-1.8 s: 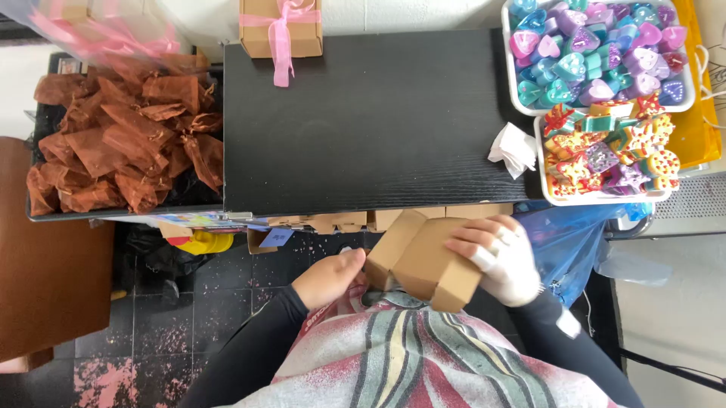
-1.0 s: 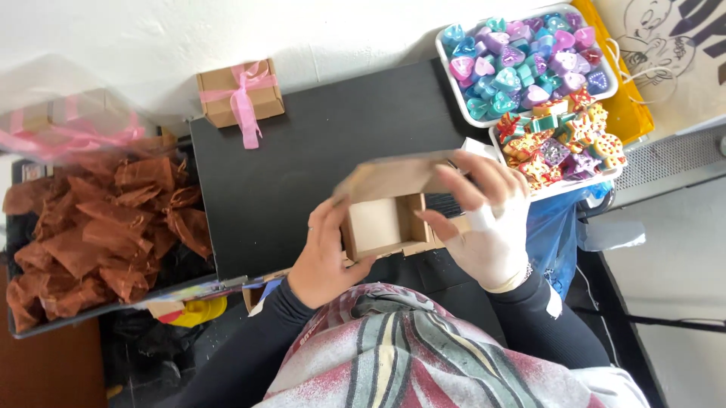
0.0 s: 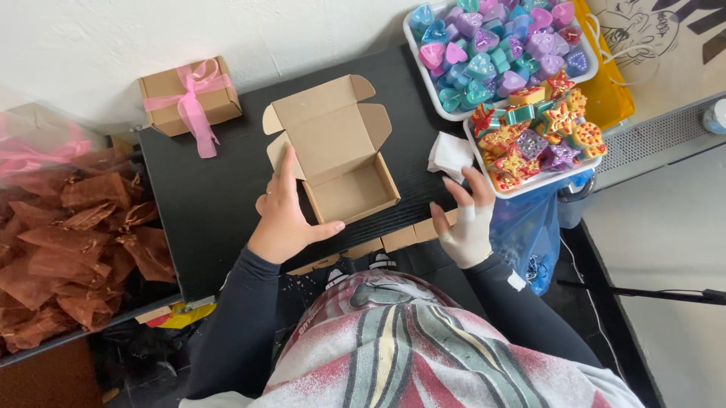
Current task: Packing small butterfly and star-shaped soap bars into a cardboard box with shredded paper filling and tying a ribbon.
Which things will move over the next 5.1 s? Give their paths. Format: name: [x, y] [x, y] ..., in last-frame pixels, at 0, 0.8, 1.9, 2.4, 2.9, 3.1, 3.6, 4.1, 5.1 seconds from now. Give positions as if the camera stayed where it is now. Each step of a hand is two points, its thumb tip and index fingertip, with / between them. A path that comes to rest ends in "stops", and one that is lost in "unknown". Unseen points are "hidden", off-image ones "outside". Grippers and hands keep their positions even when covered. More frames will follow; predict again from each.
open brown cardboard box: [337, 159] [352, 164] stops
bunch of blue and white shredded paper: hidden [501, 248] [464, 251] [465, 250] [454, 247] [468, 244] [492, 240] [473, 241] [485, 241]
left hand: [339, 228]/[284, 148] [428, 284]/[430, 282] [438, 255]/[433, 234] [450, 265]/[460, 224] [439, 259]/[439, 246] [445, 258]/[435, 250] [439, 260]/[429, 251] [443, 262]/[441, 249] [450, 269]/[446, 253]
right hand: [435, 205]/[448, 182] [463, 245]/[471, 239] [481, 248]/[488, 235] [471, 249]/[465, 237] [449, 257]/[452, 239] [473, 239]/[472, 232] [511, 231]/[509, 226] [469, 240]/[465, 235] [525, 233]/[499, 225]

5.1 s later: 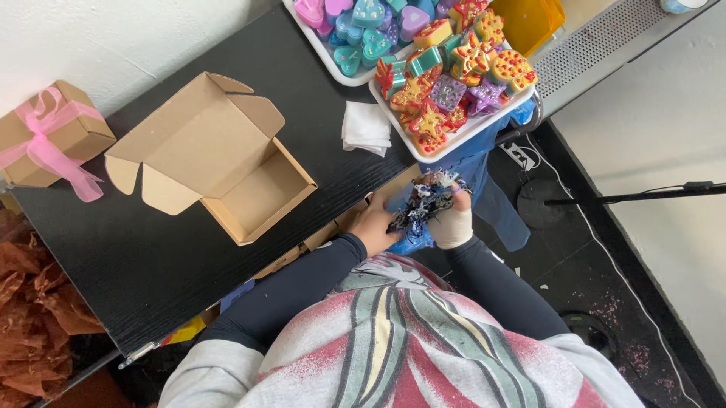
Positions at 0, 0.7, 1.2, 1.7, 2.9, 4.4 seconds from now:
bunch of blue and white shredded paper: [429, 197] [427, 203] [456, 191] [459, 201] [452, 226] [237, 267]
left hand: [401, 234]/[395, 218] [392, 222]/[392, 216] [386, 220]/[389, 215] [388, 221]/[383, 215] [400, 229]/[401, 210] [203, 259]/[239, 206]
right hand: [458, 184]/[432, 180] [447, 200]/[432, 180] [443, 200]/[432, 180] [447, 203]/[434, 200] [440, 254]/[424, 219] [251, 277]/[199, 278]

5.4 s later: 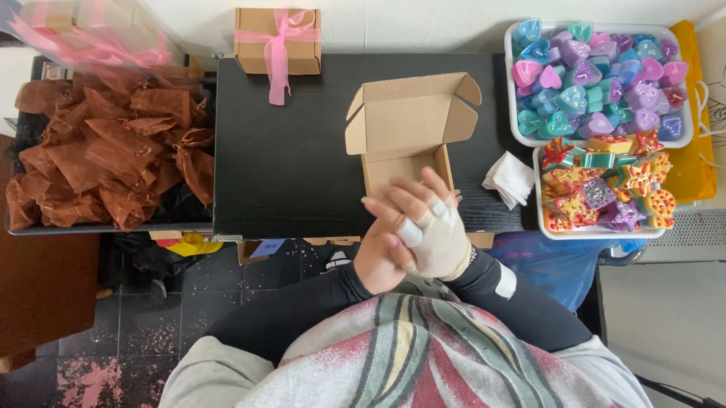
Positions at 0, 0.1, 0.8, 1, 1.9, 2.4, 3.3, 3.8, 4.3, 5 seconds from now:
open brown cardboard box: [407, 142] [407, 142] [414, 158] [415, 156] [415, 160] [410, 159] [420, 156] [417, 155] [415, 152] [418, 145]
bunch of blue and white shredded paper: hidden hidden [416, 196] [407, 185] [420, 186] [407, 191] [418, 178] [413, 184] [409, 181] [401, 173]
left hand: [396, 208]/[423, 192] [404, 214]/[423, 199] [422, 220]/[436, 168] [402, 217]/[396, 187] [411, 247]/[407, 204] [400, 250]/[379, 203] [423, 242]/[413, 193] [412, 225]/[392, 180] [399, 233]/[381, 200] [395, 227]/[382, 195]
right hand: [440, 220]/[450, 199] [400, 229]/[389, 192] [423, 224]/[430, 210] [432, 235]/[442, 201] [426, 249]/[431, 202] [423, 256]/[427, 212] [418, 245]/[428, 200] [425, 245]/[432, 197] [415, 245]/[425, 195] [397, 230]/[411, 187]

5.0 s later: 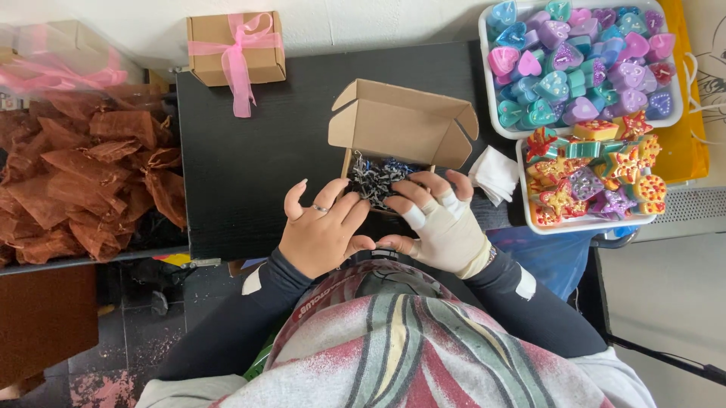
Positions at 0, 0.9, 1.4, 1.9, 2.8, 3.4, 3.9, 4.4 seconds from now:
open brown cardboard box: [395, 151] [383, 167] [385, 163] [393, 148] stops
bunch of blue and white shredded paper: [380, 180] [380, 196] [394, 192] [393, 194] [391, 179] stops
white wiping tissue: [495, 175] [495, 175] [495, 175] [495, 175] [495, 175] [479, 171] hidden hidden
left hand: [378, 238]/[364, 202] [390, 255]/[369, 212] [409, 243]/[392, 191] [405, 223]/[369, 184] [376, 222]/[354, 206] [371, 225]/[371, 209] [381, 215]/[376, 194] [374, 210]/[367, 192]
right hand: [381, 239]/[393, 193] [394, 239]/[404, 200] [397, 245]/[403, 202] [395, 244]/[407, 199] [401, 238]/[419, 214] [470, 195]/[476, 161] [525, 226]/[536, 213] [535, 205]/[584, 204]

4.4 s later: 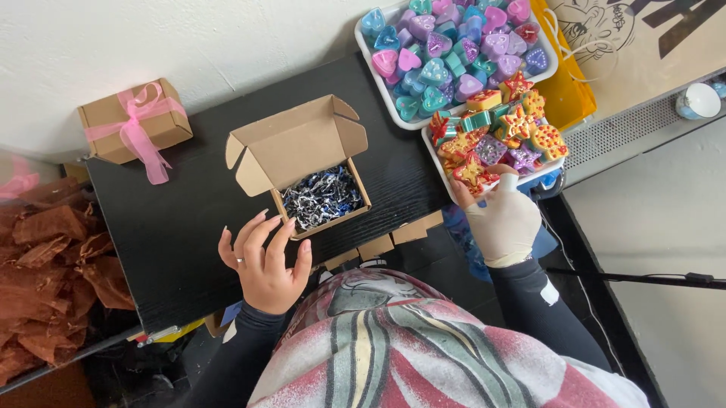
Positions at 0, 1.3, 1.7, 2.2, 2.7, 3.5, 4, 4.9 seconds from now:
white wiping tissue: hidden [365, 254] [369, 255] [363, 261] [342, 242] [363, 248] [352, 264] hidden
red and yellow butterfly soap: [473, 175] [334, 251] [325, 251] [337, 263] [332, 260] [331, 278] [352, 287] [241, 247]
left hand: [305, 239]/[291, 225] [346, 275]/[333, 237] [324, 265]/[324, 235] [345, 284]/[338, 242] [340, 271]/[315, 232] [333, 279]/[305, 241] [352, 295]/[342, 263] [253, 259]/[226, 242]
right hand: [454, 186]/[495, 172] [340, 285]/[362, 251] [369, 278]/[380, 231] [358, 261]/[370, 248] [361, 250]/[346, 229] [369, 254]/[363, 241] [385, 276]/[333, 263] [463, 172]/[487, 165]

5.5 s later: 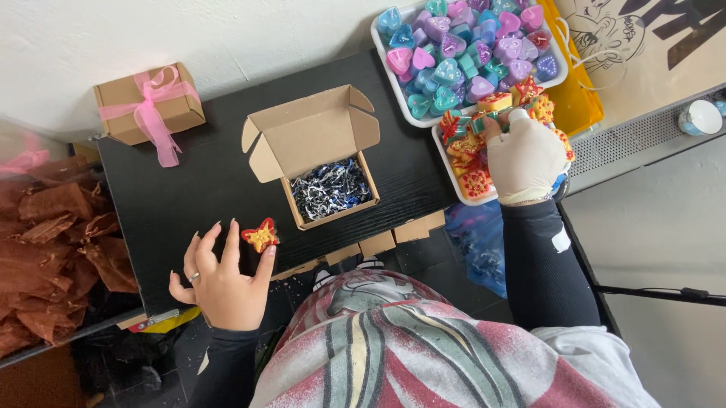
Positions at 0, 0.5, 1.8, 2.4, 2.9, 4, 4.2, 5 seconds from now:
white wiping tissue: hidden hidden [336, 247] [350, 256] [354, 230] [357, 237] [344, 249] [358, 261]
teal soap with red and gold top: [483, 122] [403, 204] [319, 255] [330, 267] [324, 254] [328, 254] [321, 245] [319, 253]
left hand: [272, 251]/[238, 226] [314, 265]/[288, 230] [334, 263]/[311, 231] [345, 275]/[331, 242] [335, 265]/[318, 233] [339, 264]/[318, 235] [335, 257]/[309, 229] [328, 267]/[321, 241]
right hand: [484, 120]/[504, 127] [411, 204]/[417, 194] [348, 263]/[329, 250] [360, 270]/[349, 266] [373, 239]/[363, 223] [362, 227]/[345, 219] [351, 245]/[320, 232] [362, 256]/[349, 234]

